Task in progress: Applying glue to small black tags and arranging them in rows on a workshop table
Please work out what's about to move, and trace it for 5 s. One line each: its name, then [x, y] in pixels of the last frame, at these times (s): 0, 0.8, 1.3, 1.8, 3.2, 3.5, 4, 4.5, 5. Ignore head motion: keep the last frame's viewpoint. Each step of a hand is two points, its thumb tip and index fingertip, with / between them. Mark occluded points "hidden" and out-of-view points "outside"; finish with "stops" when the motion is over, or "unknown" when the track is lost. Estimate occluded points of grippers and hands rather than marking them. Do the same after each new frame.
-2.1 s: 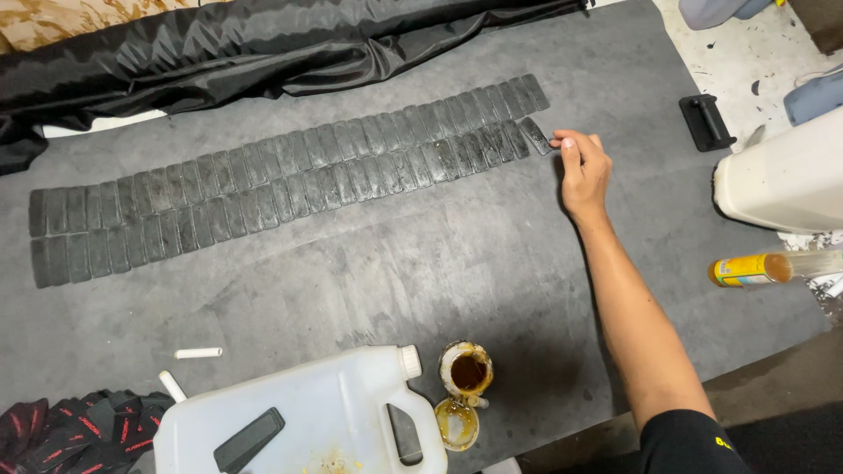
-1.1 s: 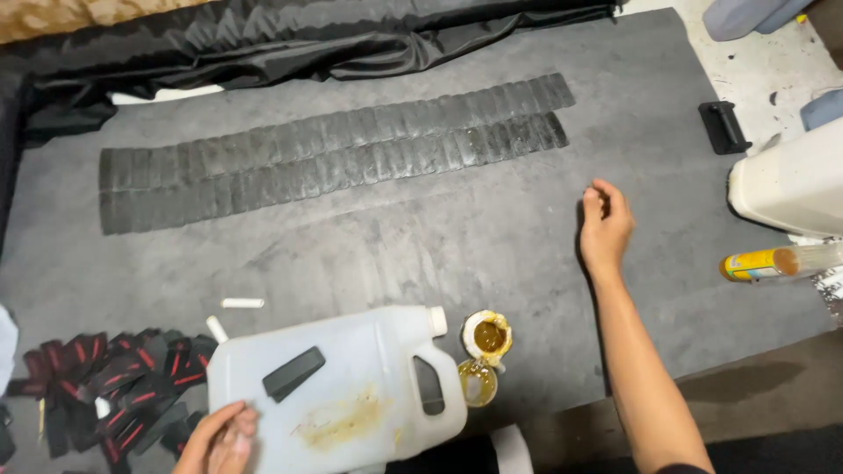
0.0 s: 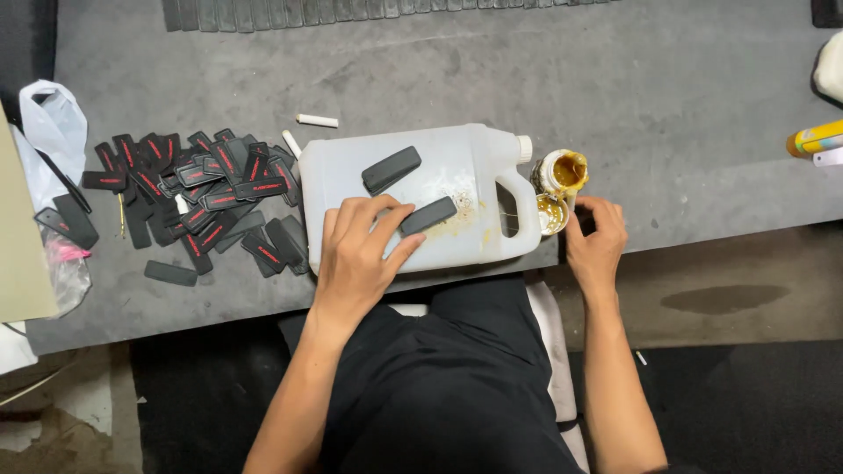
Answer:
small black tag: [427, 216] [429, 218] [426, 220] [422, 220] [394, 218] [394, 218] [400, 218] stops
white glue applicator stick: [570, 201] [579, 175] [595, 181] [640, 191] [400, 230] [403, 234] [419, 224] [425, 232] [453, 207]
left hand: [421, 234]/[408, 207] [414, 233]/[402, 207] [407, 232]/[399, 209] [398, 234]/[395, 211] [354, 225]/[364, 201] stops
right hand: [568, 209]/[574, 200] [579, 181]/[582, 172] [613, 176]/[609, 177] [646, 199]/[652, 192] [409, 231]/[402, 226] [415, 234]/[409, 231] [423, 231]/[413, 228] [434, 234]/[428, 235] [457, 209]/[451, 206]

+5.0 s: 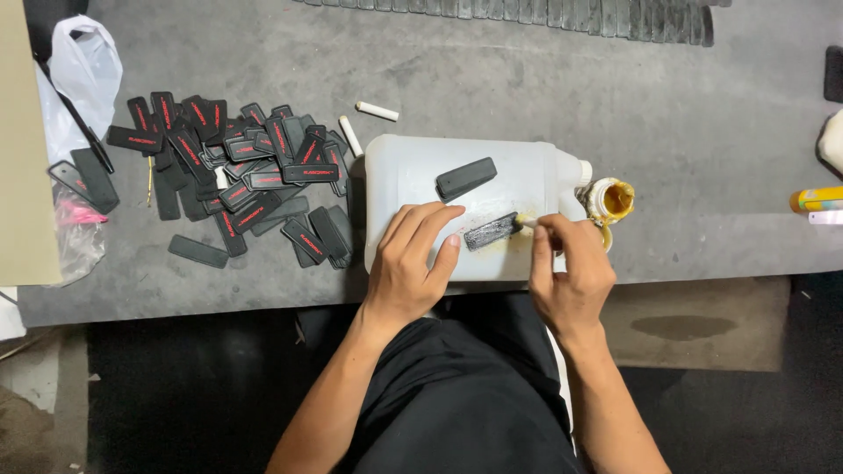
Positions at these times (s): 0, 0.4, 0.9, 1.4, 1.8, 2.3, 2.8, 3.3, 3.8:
white glue applicator stick: [533, 224] [521, 220] [533, 220] [532, 213] [530, 213] [526, 228] [540, 260] [617, 230] [629, 228]
left hand: [452, 232]/[463, 209] [454, 230]/[464, 207] [454, 230]/[464, 207] [457, 230]/[466, 207] [457, 229]/[466, 206] [457, 229]/[467, 206] [459, 230]/[467, 207] [470, 235]/[475, 210] [486, 252]/[497, 227]
right hand: [538, 226]/[532, 223] [531, 215]/[526, 212] [543, 220]/[536, 220] [548, 220]/[536, 219] [542, 213]/[534, 213] [530, 238]/[520, 233] [559, 265]/[556, 263] [615, 239]/[625, 237] [637, 241]/[643, 241]

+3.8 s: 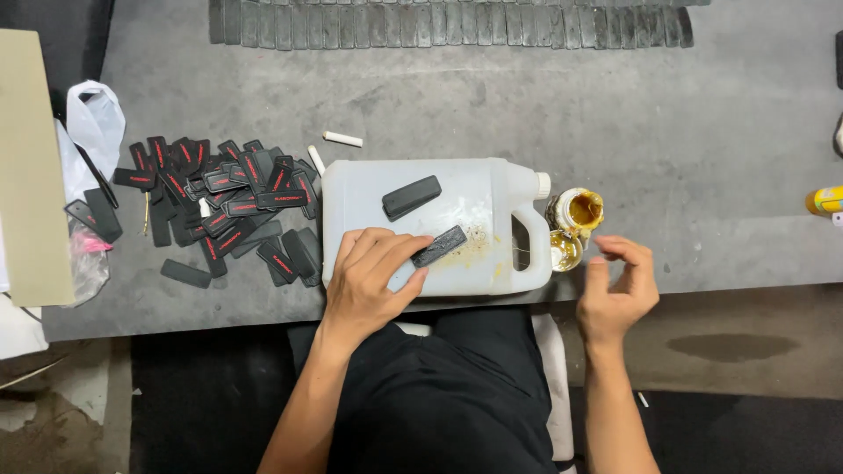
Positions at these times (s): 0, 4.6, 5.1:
small black tag: [439, 246] [719, 18] [698, 26]
left hand: [425, 265]/[430, 241] [435, 227]/[443, 224] [401, 214]/[389, 181]
right hand: [593, 250]/[599, 250] [680, 64]/[679, 69] [652, 222]/[668, 211]

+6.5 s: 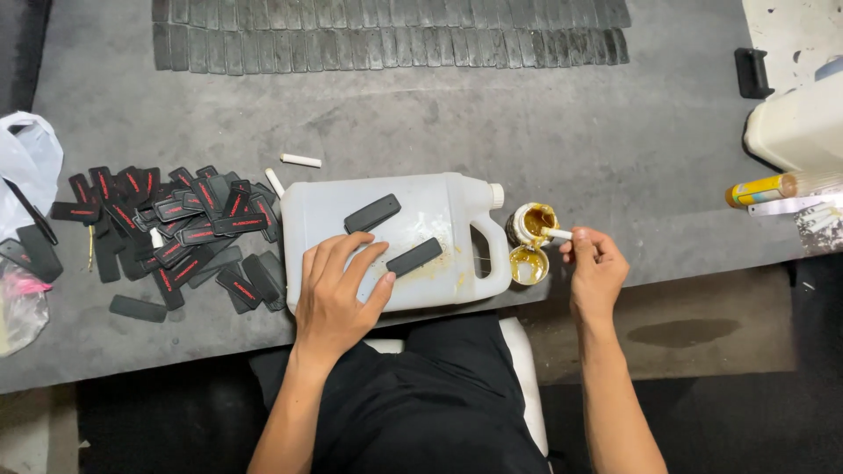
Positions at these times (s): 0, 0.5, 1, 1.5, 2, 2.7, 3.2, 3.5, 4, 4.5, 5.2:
small black tag: [414, 257] [414, 258] [414, 258] [411, 258] [404, 260] [393, 258] [378, 257] [370, 259] [374, 260] stops
white glue applicator stick: [560, 234] [573, 229] [559, 228] [571, 221] [611, 243] [417, 256] [418, 249] [404, 255] [404, 269] [400, 273] [421, 259]
left hand: [391, 271]/[384, 247] [390, 270]/[385, 247] [392, 269]/[387, 247] [388, 270]/[383, 248] [383, 276]/[379, 253] [380, 274]/[375, 252] [348, 262]/[361, 237] [332, 259]/[351, 235] [333, 260]/[353, 236] [338, 260]/[355, 237] [376, 278]/[373, 253]
right hand: [579, 231]/[574, 229] [593, 232]/[587, 228] [558, 231]/[562, 224] [582, 221]/[582, 218] [626, 247]/[627, 233] [422, 260]/[420, 255] [427, 251]/[423, 246] [413, 254]/[408, 251] [410, 271]/[406, 270] [406, 276]/[397, 276] [427, 262]/[422, 260]

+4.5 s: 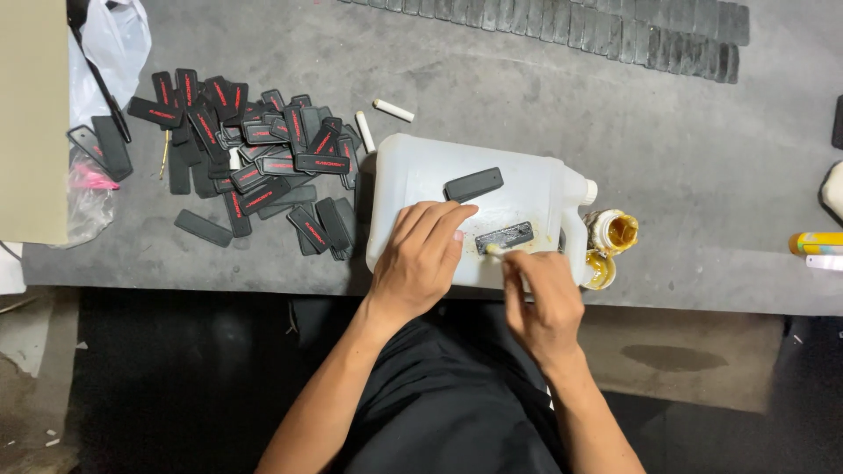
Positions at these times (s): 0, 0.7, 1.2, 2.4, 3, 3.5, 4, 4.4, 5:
white glue applicator stick: [503, 254] [527, 244] [518, 242] [534, 245] [513, 231] [533, 235] [502, 271] [632, 268] [614, 257]
left hand: [456, 229]/[476, 209] [477, 254]/[484, 229] [472, 255]/[485, 231] [470, 256]/[484, 230] [455, 250]/[481, 223] [453, 250]/[481, 223] [460, 250]/[484, 225] [477, 256]/[493, 235] [490, 261]/[501, 238]
right hand: [508, 258]/[501, 257] [533, 249]/[529, 245] [525, 246]/[520, 242] [540, 247]/[534, 245] [524, 234]/[520, 230] [544, 240]/[541, 236] [504, 279]/[500, 274] [635, 278]/[650, 274] [646, 276]/[654, 271]

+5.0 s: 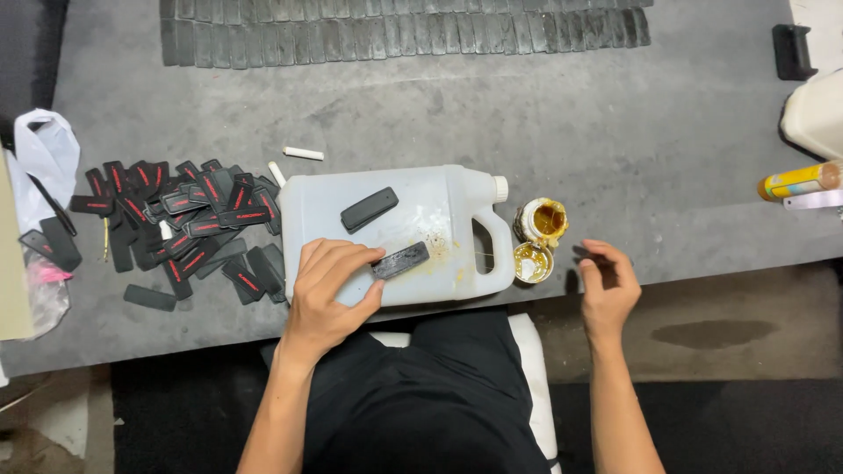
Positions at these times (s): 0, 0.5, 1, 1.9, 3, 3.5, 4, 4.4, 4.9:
small black tag: [400, 261] [452, 311] [483, 312] [656, 42] [645, 36] [650, 33] [655, 25] stops
left hand: [381, 277]/[382, 253] [424, 307]/[429, 268] [465, 295]/[479, 256] unknown
right hand: [583, 257]/[588, 251] [479, 282]/[461, 291] [490, 309]/[483, 316] [666, 42]/[663, 44] [660, 32]/[659, 27] [669, 16]/[658, 29] [689, 19]/[674, 17] [554, 172]/[545, 170] [578, 257]/[572, 251]

